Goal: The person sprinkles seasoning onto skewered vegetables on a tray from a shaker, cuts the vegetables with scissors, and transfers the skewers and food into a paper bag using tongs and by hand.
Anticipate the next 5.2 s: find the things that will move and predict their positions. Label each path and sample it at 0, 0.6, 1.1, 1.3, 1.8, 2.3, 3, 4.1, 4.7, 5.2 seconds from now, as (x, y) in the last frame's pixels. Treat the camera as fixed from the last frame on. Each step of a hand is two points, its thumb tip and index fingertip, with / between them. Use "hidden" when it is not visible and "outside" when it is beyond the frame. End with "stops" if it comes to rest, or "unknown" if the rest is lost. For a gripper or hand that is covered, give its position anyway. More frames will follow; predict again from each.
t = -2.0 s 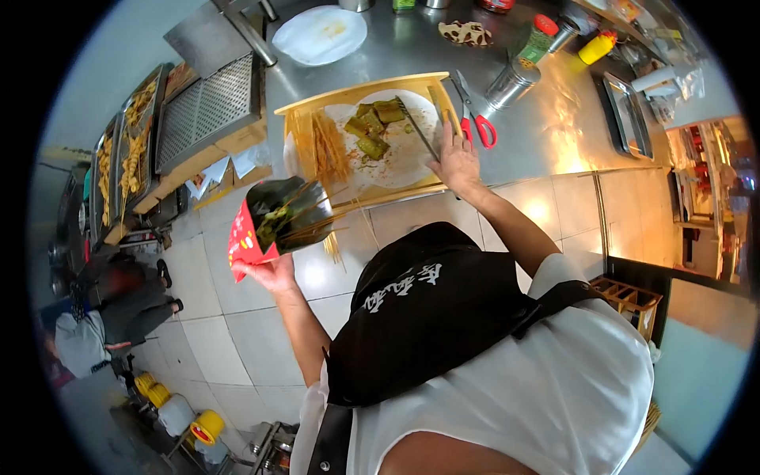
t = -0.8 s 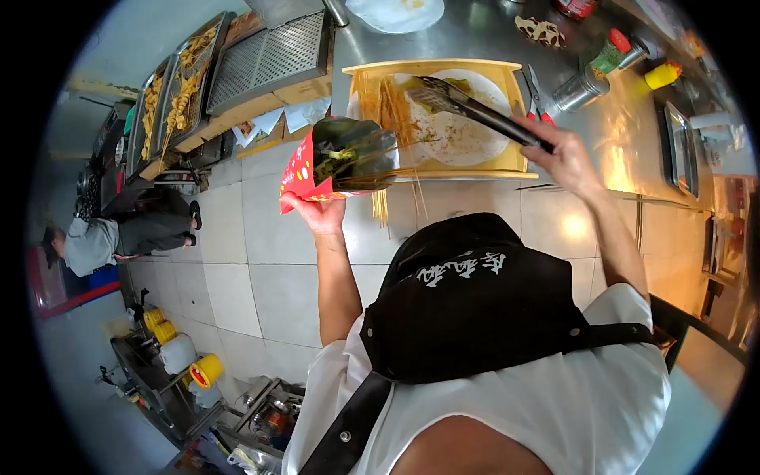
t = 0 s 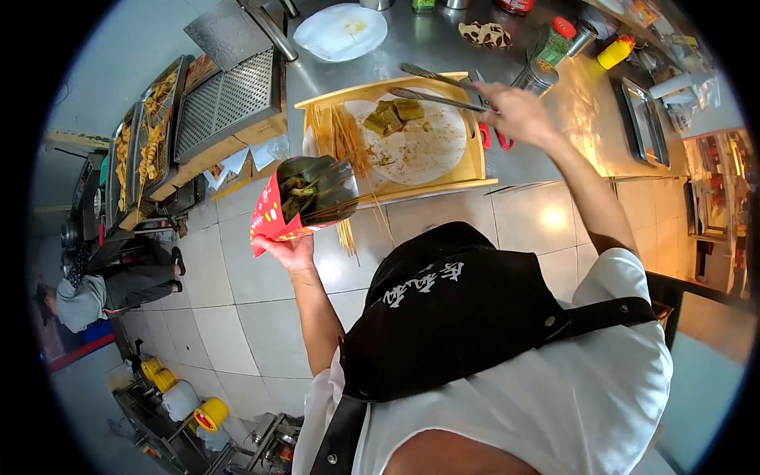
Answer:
metal tongs: (444, 90) (441, 106) (432, 89) (371, 160) (432, 86) (421, 129) (413, 122) (429, 105) (418, 95) (376, 139)
green vegetable piece: (410, 110) (405, 104) (346, 100) (305, 188) hidden hidden hidden hidden hidden hidden
green vegetable piece: (389, 115) (389, 115) (389, 115) (389, 115) (389, 115) (389, 112) (360, 111) hidden hidden hidden
green vegetable piece: (376, 123) (376, 123) (376, 123) (376, 123) (376, 123) (376, 123) (376, 123) (376, 123) (385, 101) (260, 219)
left hand: (249, 243)/(271, 205) (249, 243)/(274, 204) (252, 231)/(280, 190) (255, 224)/(285, 185) (251, 249)/(272, 209) (251, 251)/(274, 210) (251, 240)/(275, 205) (250, 243)/(275, 203) (256, 249)/(280, 210) (258, 231)/(286, 190)
right hand: (487, 116)/(475, 85) (484, 113)/(468, 94) (524, 101)/(495, 74) (475, 136)/(432, 116) (472, 100)/(463, 79) (450, 146)/(452, 137) (450, 137)/(441, 121) (467, 108)/(451, 89) (456, 93)/(443, 85) (476, 109)/(434, 85)

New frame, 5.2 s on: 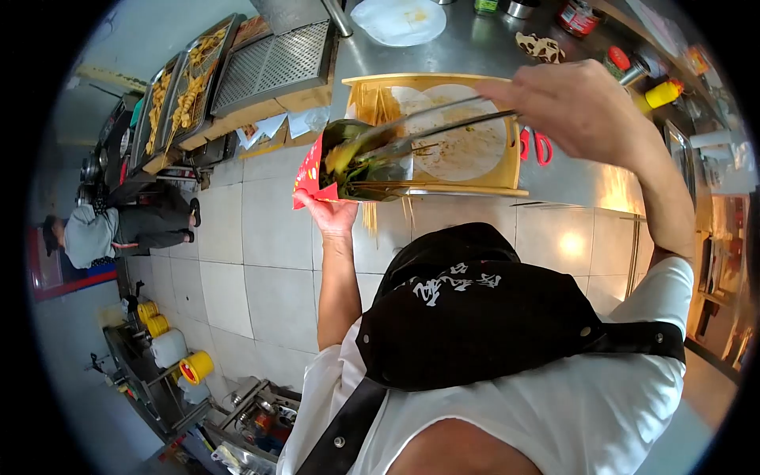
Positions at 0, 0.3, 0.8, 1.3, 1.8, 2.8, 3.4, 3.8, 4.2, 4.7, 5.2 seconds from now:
red paper bag: (344, 167) (350, 170) (281, 206) (316, 194) (326, 193) (307, 199) (286, 213) (282, 213) (289, 203) (301, 202) (301, 215)
metal tongs: (433, 122) (381, 150) (501, 128) (472, 148) (464, 117) (468, 131) (478, 146) stops
bunch of tofu skin skewers: (378, 109) (378, 109) (378, 109) (378, 109) (378, 109) (378, 109) (365, 133) (370, 136) (392, 151) (408, 143) (407, 142)
left hand: (289, 192)/(324, 159) (288, 192)/(323, 154) (239, 250)/(262, 205) (262, 230)/(289, 191) (268, 227)/(298, 189) (258, 241)/(282, 204) (245, 255)/(265, 218) (240, 253)/(260, 216) (244, 245)/(264, 207) (252, 240)/(274, 205) (265, 239)/(277, 206)
right hand: (531, 116)/(498, 85) (450, 149)/(431, 129) (538, 149)/(531, 128) (511, 164)/(503, 148) (515, 146)/(500, 126) (486, 166)/(498, 136) (365, 189)/(382, 150) (409, 178)/(404, 173) (430, 189)/(424, 192) (431, 185)/(433, 182) (597, 117)/(571, 112)

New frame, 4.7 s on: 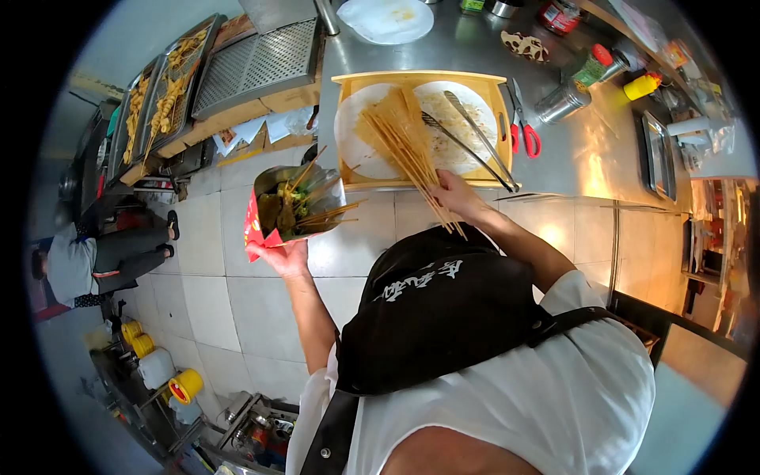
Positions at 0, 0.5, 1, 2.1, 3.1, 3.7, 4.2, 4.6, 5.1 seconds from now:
red paper bag: (292, 205) (293, 219) (314, 221) (294, 267) (287, 251) (294, 241) (300, 233) (306, 212) (312, 213)
steel seasoning shaker: (562, 102) (562, 102) (552, 79) (407, 60) (429, 34) (419, 34) (465, 79) (565, 109) (570, 111)
left hand: (242, 249)/(262, 210) (257, 246)/(266, 210) (265, 259)/(281, 215) (250, 313)/(260, 269) (237, 288)/(252, 246) unknown
right hand: (426, 182)/(427, 180) (584, 111)/(558, 107) (558, 64)/(553, 62) (389, 78)/(426, 23) (409, 36)/(466, 7) (402, 44)/(447, 8) (474, 59)/(461, 63) (574, 111)/(549, 109) (484, 150)/(479, 150)

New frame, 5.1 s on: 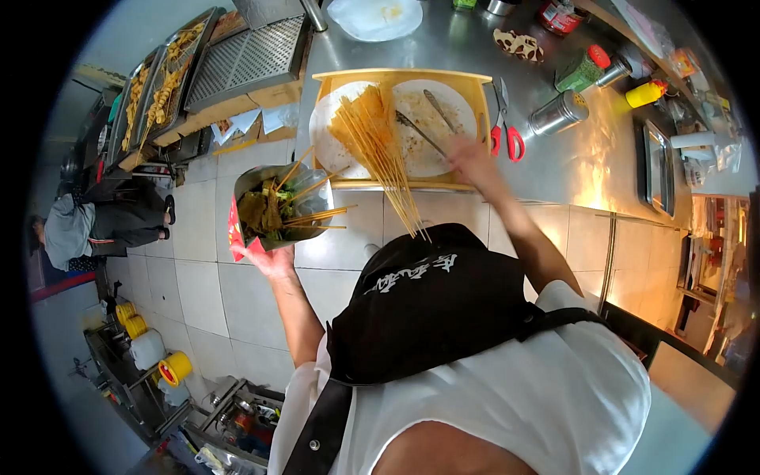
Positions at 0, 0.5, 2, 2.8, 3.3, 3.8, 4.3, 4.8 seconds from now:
red paper bag: (278, 210) (270, 230) (269, 225) (269, 225) (267, 220) (258, 209) (259, 198) (258, 185)
bunch of tofu skin skewers: (370, 138) (371, 129) (366, 139) (361, 133) (362, 136) (365, 76) (294, 154) (304, 177)
left hand: (226, 248)/(253, 206) (220, 264)/(241, 227) (219, 259)/(242, 223) (216, 259)/(241, 221) (218, 259)/(242, 219) (213, 231)/(235, 197) (223, 222)/(252, 185) (218, 229)/(245, 187)
right hand: (453, 152)/(450, 152) (405, 161)/(411, 150) (411, 183)/(415, 178) (395, 171)/(404, 160) (403, 183)/(411, 171) (468, 129)/(458, 115) (448, 140)/(419, 120) (431, 161)/(383, 142)

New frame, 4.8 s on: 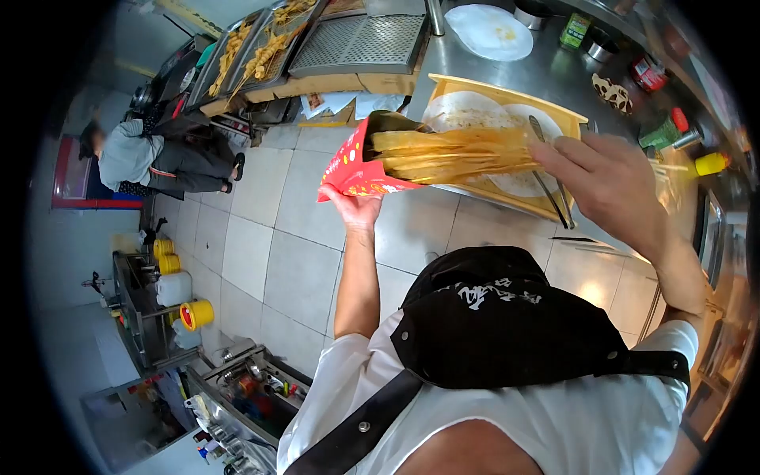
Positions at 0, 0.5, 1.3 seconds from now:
red paper bag: (366, 158) (378, 162) (356, 140)
bunch of tofu skin skewers: (454, 154) (434, 155) (354, 139)
left hand: (314, 187)/(350, 156) (313, 175)/(356, 139) (358, 140)/(387, 121)
right hand: (569, 173)/(542, 146) (491, 182)/(486, 160) (544, 52)/outside

